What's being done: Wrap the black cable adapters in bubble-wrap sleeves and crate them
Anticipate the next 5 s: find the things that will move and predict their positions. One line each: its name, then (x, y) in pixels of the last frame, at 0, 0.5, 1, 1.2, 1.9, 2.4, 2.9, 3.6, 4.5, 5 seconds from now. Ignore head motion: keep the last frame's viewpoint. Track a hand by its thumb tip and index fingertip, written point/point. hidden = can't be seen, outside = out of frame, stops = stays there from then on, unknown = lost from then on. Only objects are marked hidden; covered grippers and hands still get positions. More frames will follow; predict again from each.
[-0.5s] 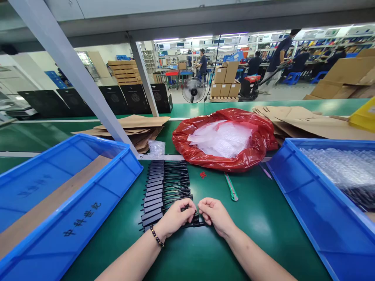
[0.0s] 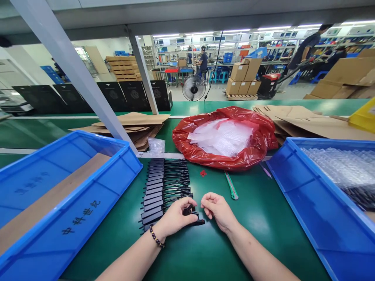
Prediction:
black cable adapters: (189, 211) (187, 209) (189, 211) (188, 209) (185, 208) (188, 214) (192, 216) (179, 226) stops
left hand: (196, 216)/(198, 208) (195, 211)/(196, 208) (193, 214)/(191, 211) (196, 211)/(190, 212) (192, 208)/(195, 207) (194, 211)/(191, 211) (196, 208)/(194, 211) (181, 201)/(185, 197) (179, 208)/(191, 200) (194, 200)/(195, 196)
right hand: (200, 200)/(202, 202) (195, 205)/(198, 210) (192, 207)/(195, 212) (193, 208)/(196, 213) (197, 200)/(199, 205) (192, 207)/(196, 211) (199, 204)/(199, 201) (205, 194)/(204, 192) (205, 194)/(204, 192) (199, 186)/(199, 184)

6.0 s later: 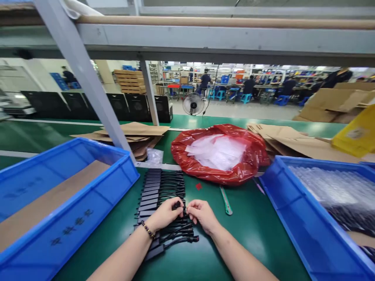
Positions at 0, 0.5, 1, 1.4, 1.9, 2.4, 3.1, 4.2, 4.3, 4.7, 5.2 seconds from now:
left hand: (185, 208)/(184, 209) (187, 211)/(183, 213) (185, 212)/(186, 214) (185, 210)/(184, 213) (185, 208)/(179, 210) (184, 211)/(182, 212) (186, 206)/(185, 209) (186, 210)/(185, 211) (186, 205)/(186, 209) (187, 206)/(185, 201) (184, 206)/(183, 204)
right hand: (185, 208)/(187, 210) (185, 209)/(188, 212) (186, 207)/(187, 208) (189, 202)/(191, 204) (183, 207)/(186, 212) (183, 208)/(185, 212) (190, 201)/(192, 202) (191, 205)/(192, 200) (192, 206)/(193, 200) (193, 197)/(194, 197) (191, 200)/(192, 199)

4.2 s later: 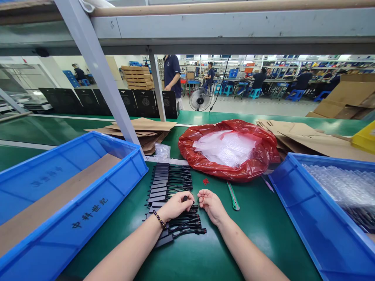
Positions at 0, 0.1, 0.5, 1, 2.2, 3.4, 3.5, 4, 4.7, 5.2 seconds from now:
left hand: (194, 202)/(193, 203) (194, 198)/(194, 202) (195, 199)/(193, 194) (192, 198)/(191, 197) (194, 196)/(193, 203) (206, 186)/(207, 192) (203, 183)/(204, 187) (178, 198)/(183, 197) (185, 200)/(194, 187) (192, 192)/(190, 191)
right hand: (199, 198)/(200, 193) (200, 199)/(200, 193) (201, 191)/(201, 191) (199, 193)/(200, 192) (216, 180)/(205, 183) (208, 189)/(207, 188) (209, 188)/(209, 189) (203, 192)/(204, 194) (202, 190)/(203, 192) (194, 189)/(195, 192)

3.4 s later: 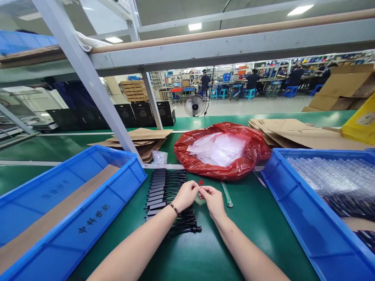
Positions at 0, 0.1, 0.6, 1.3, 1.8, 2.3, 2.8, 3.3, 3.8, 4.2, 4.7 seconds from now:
left hand: (198, 187)/(199, 192) (195, 183)/(196, 188) (173, 199)/(179, 199) (181, 201)/(189, 189) (186, 193)/(185, 193) (188, 194)/(185, 196) (187, 189)/(187, 193) (186, 191)/(184, 191) (188, 194)/(184, 195) (186, 189)/(186, 191) (185, 191)/(189, 190)
right hand: (199, 188)/(199, 188) (200, 188)/(200, 189) (195, 192)/(197, 195) (194, 190)/(196, 193) (187, 190)/(189, 193) (186, 192)/(188, 196) (190, 187)/(191, 187) (187, 188)/(189, 191) (186, 191)/(189, 195) (203, 181)/(200, 182) (203, 182)/(202, 184)

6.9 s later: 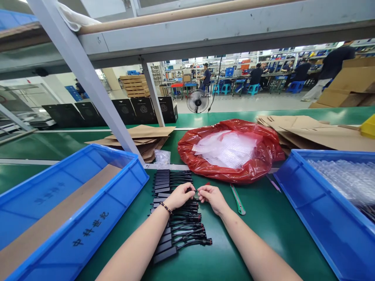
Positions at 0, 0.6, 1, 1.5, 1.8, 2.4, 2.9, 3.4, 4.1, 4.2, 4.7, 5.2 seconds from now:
left hand: (195, 193)/(195, 193) (196, 193)/(194, 194) (197, 195)/(193, 198) (195, 189)/(194, 191) (193, 187)/(196, 188) (196, 193)/(193, 193) (196, 194)/(193, 194) (194, 190)/(195, 192) (181, 190)/(187, 183) (181, 190)/(187, 183) (183, 188)/(184, 187) (186, 193)/(189, 191)
right hand: (198, 191)/(198, 190) (196, 192)/(198, 194) (197, 193)/(198, 196) (202, 185)/(203, 184) (201, 186)/(200, 187) (197, 192)/(197, 195) (196, 194)/(196, 198) (212, 181)/(209, 181) (213, 184)/(211, 186) (213, 184)/(211, 186) (214, 182)/(210, 182) (214, 182)/(211, 181)

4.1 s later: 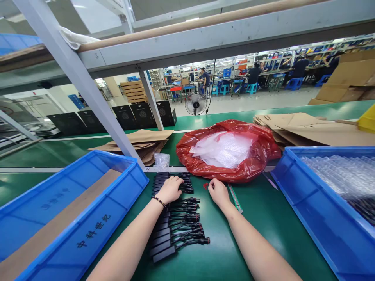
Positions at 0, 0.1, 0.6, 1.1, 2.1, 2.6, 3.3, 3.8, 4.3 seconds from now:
left hand: (179, 191)/(185, 184) (180, 191)/(185, 185) (181, 190)/(183, 189) (184, 194)/(187, 192) (188, 182)/(189, 183) (188, 184)/(188, 185) (188, 185)/(190, 186) (189, 186)/(187, 185) (190, 186)/(187, 189)
right hand: (211, 185)/(209, 186) (211, 184)/(209, 186) (211, 182)/(208, 182) (211, 182)/(208, 182) (191, 181)/(191, 185) (191, 183)/(191, 186) (193, 180)/(192, 180) (189, 182)/(190, 185) (189, 184)/(190, 188)

